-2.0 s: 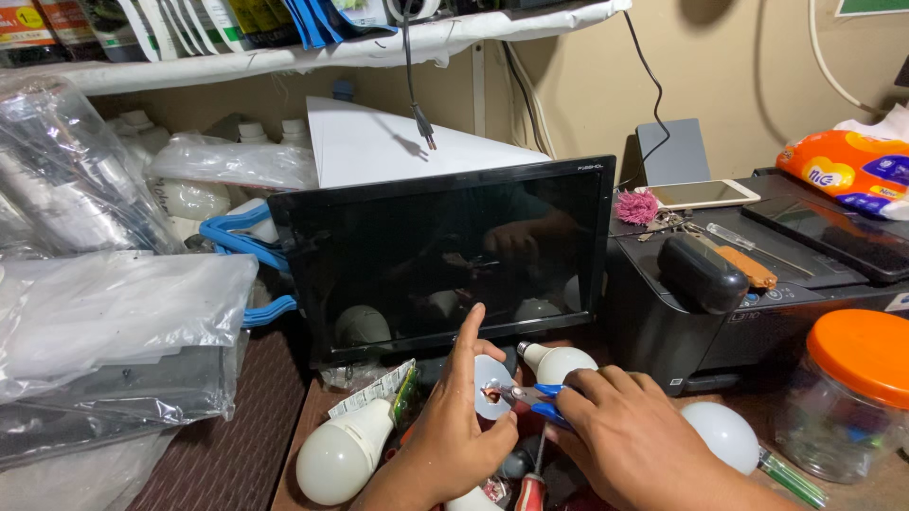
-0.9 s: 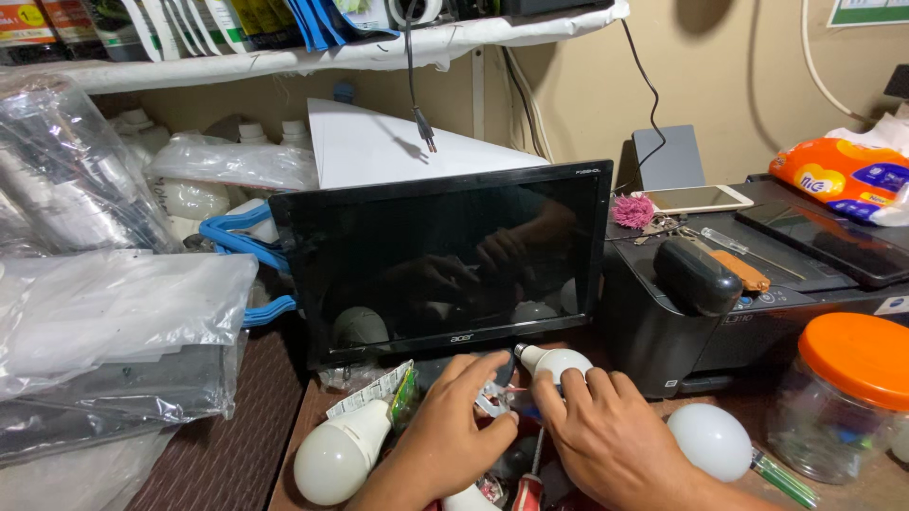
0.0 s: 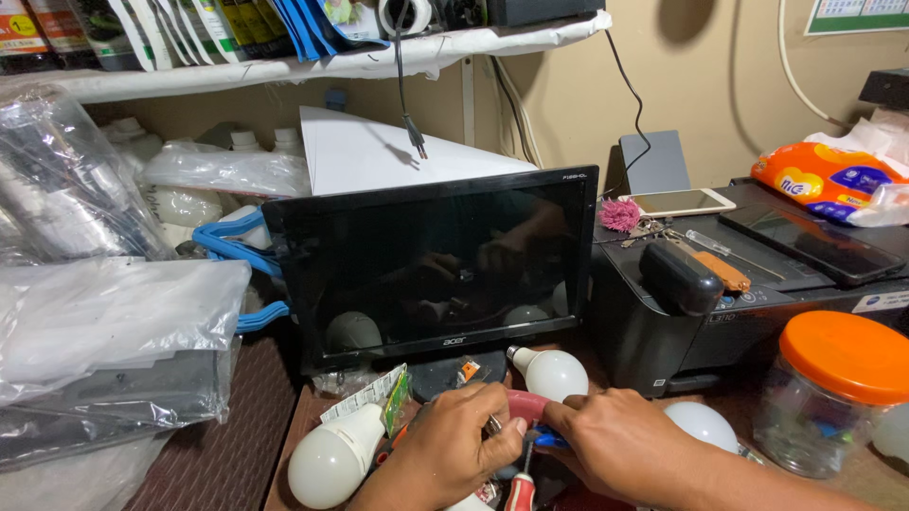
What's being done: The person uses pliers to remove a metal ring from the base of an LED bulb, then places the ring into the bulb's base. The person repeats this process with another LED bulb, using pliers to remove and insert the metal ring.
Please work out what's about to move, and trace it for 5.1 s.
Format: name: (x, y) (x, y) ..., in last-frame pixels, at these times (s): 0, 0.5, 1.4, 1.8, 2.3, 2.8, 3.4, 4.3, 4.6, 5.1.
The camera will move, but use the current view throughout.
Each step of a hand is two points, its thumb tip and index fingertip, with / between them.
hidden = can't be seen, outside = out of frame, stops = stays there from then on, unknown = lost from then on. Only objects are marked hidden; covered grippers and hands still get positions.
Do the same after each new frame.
blue-handled cutting pliers: (545, 437) (554, 405) (542, 395) (544, 412) (546, 392) (543, 390) (536, 392) (551, 411) (554, 417) (536, 401)
round metal LED plate with a centre hole: (491, 423) (494, 391) (487, 387) (485, 394) (482, 383) (480, 380) (483, 384) (486, 402) (492, 411) (482, 394)
left hand: (521, 424)/(496, 431) (515, 418)/(507, 371) (508, 415)/(502, 357) (494, 422)/(507, 371) (505, 408)/(499, 362) (503, 403)/(499, 358) (511, 408)/(503, 359) (496, 425)/(513, 373) (499, 434)/(523, 384) (504, 423)/(495, 365)
right hand: (563, 457)/(560, 423) (555, 427)/(562, 400) (564, 427)/(565, 403) (537, 434)/(559, 414) (565, 423)/(569, 401) (558, 426)/(560, 389) (553, 431)/(552, 387) (545, 434)/(569, 433) (555, 430)/(585, 460) (540, 432)/(552, 399)

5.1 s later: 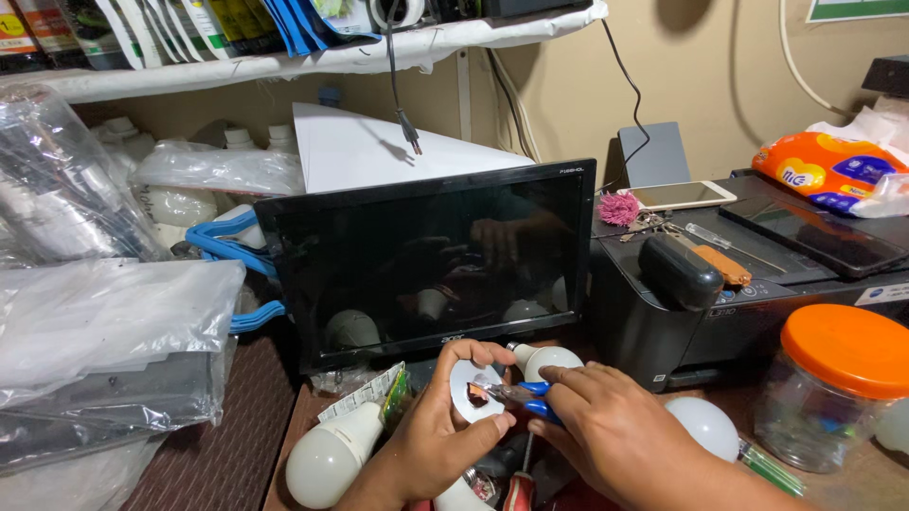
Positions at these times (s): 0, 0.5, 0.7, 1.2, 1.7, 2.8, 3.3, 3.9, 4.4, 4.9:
left hand: (500, 422)/(491, 363) (501, 422)/(492, 369) (504, 421)/(491, 366) (519, 417)/(505, 365) (510, 414)/(500, 371) (516, 417)/(495, 371) (508, 410)/(495, 361) (520, 426)/(507, 370) (514, 412)/(501, 367) (511, 423)/(493, 388)
right hand: (537, 430)/(549, 397) (541, 436)/(546, 398) (542, 432)/(552, 396) (540, 431)/(552, 401) (544, 421)/(558, 403) (541, 429)/(563, 405) (542, 422)/(552, 395) (555, 431)/(550, 394) (540, 423)/(548, 376) (538, 430)/(545, 411)

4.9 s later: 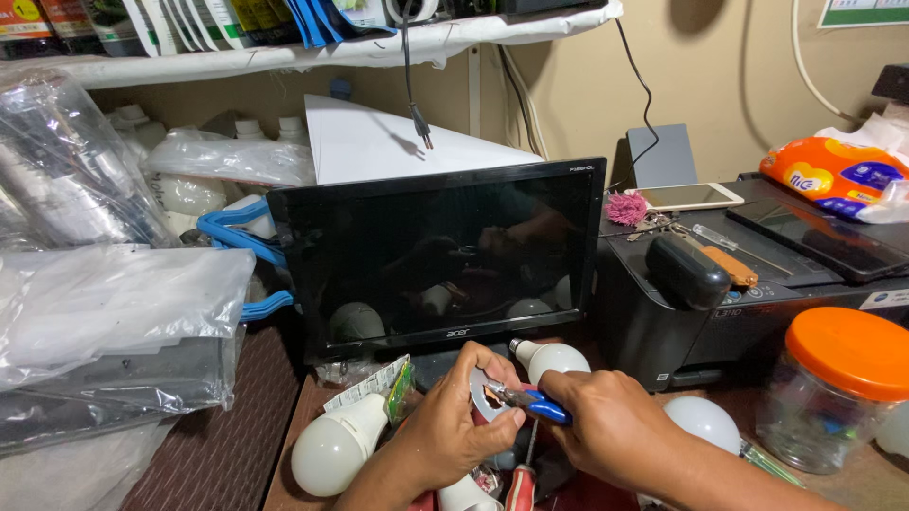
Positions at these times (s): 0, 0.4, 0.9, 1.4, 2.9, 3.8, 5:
blue-handled cutting pliers: (541, 406) (546, 412) (553, 425) (551, 416) (540, 341) (562, 351) (559, 377)
round metal LED plate with a centre hole: (489, 395) (489, 402) (502, 426) (493, 407) (509, 376) (519, 364) (517, 359)
left hand: (518, 418)/(500, 384) (515, 424)/(507, 391) (519, 454)/(523, 411) (523, 442)/(520, 385) (510, 388)/(520, 370) (511, 380)/(500, 360) (524, 395)/(509, 335)
right hand: (543, 426)/(550, 407) (533, 432)/(538, 424) (554, 458)/(591, 464) (549, 444)/(570, 425) (527, 365)/(517, 372) (545, 366)/(539, 344) (548, 392)/(554, 366)

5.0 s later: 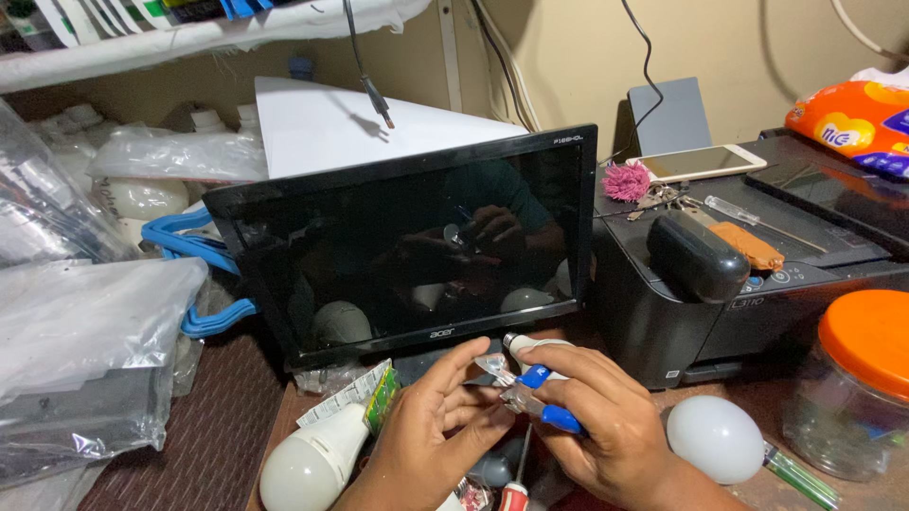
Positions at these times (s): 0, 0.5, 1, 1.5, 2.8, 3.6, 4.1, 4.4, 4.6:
blue-handled cutting pliers: (541, 397) (553, 369) (532, 368) (528, 384) (536, 404) (531, 380) (536, 395) (535, 396) (532, 403)
round metal LED plate with a centre hole: (496, 372) (465, 370) (473, 378) (467, 377) (480, 405) (480, 388) (489, 392) (489, 394) (485, 404)
left hand: (502, 417)/(488, 342) (443, 380)/(468, 320) (448, 374)/(475, 331) (432, 358)/(476, 336) (467, 407)/(490, 345) (482, 405)/(475, 330) (486, 404)/(488, 333) (483, 402)/(487, 337) (477, 408)/(491, 348)
right hand: (529, 415)/(533, 385) (552, 400)/(550, 370) (544, 398)/(547, 359) (511, 410)/(539, 357) (523, 426)/(537, 412) (533, 411)/(551, 385) (530, 416)/(539, 368) (542, 412)/(554, 391) (532, 418)/(548, 406)

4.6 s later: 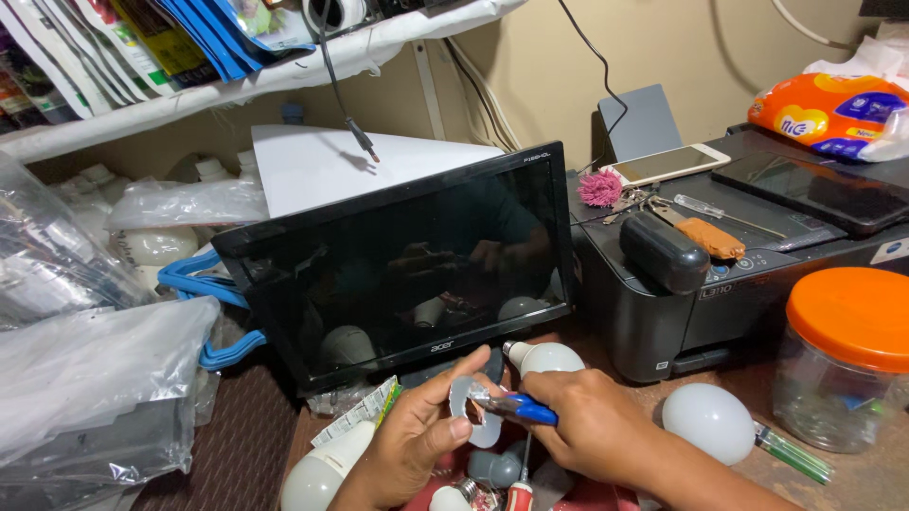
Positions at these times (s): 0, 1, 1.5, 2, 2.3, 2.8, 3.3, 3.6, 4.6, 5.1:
blue-handled cutting pliers: (521, 407) (504, 392) (500, 392) (504, 402) (510, 402) (521, 411) (512, 397) (507, 393) (514, 413) (530, 396)
round metal LED plate with a centre hole: (474, 410) (457, 400) (449, 405) (455, 403) (457, 405) (464, 416) (459, 405) (463, 402) (465, 424) (452, 435)
left hand: (464, 413)/(480, 358) (455, 418)/(464, 362) (458, 430)/(456, 359) (456, 417)/(467, 372) (461, 416)/(474, 380) (459, 427)/(482, 384) (457, 422)/(468, 363) (460, 421)/(473, 368) (459, 428)/(482, 394) (442, 473)/(463, 377)
right hand: (522, 421)/(536, 409) (512, 419)/(517, 390) (505, 425)/(508, 390) (502, 424)/(517, 392) (520, 417)/(516, 385) (506, 432)/(524, 427) (522, 417)/(528, 395) (511, 417)/(514, 391) (504, 438)/(541, 432) (546, 417)/(531, 401)

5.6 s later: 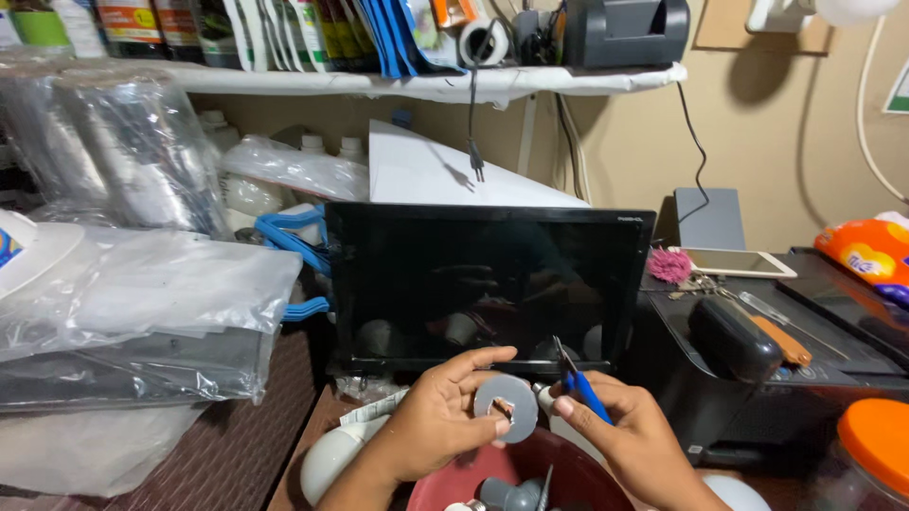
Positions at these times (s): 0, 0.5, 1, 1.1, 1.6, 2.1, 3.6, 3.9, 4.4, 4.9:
blue-handled cutting pliers: (577, 382) (567, 367) (557, 371) (557, 372) (553, 378) (545, 390) (572, 372) (561, 407) (558, 402) (562, 396)
round metal LED plate with a centre hole: (506, 409) (521, 392) (524, 403) (524, 402) (521, 407) (522, 430) (517, 387) (511, 376) (514, 376) (504, 370)
left hand: (503, 425)/(512, 354) (504, 396)/(522, 384) (530, 403)/(532, 384) (531, 404)/(538, 393) (527, 403)/(539, 394) (525, 420)/(539, 410) (510, 383)/(517, 373) (506, 378)/(511, 367) (500, 370)/(513, 374) (489, 360)/(506, 356)
right hand: (557, 405)/(545, 405) (545, 398)/(531, 388) (546, 400)/(540, 416) (544, 402)/(538, 419) (544, 408)/(521, 404) (546, 424)/(526, 427) (564, 394)/(557, 406) (564, 432)/(550, 446) (548, 417)/(558, 435) (559, 417)/(554, 405)

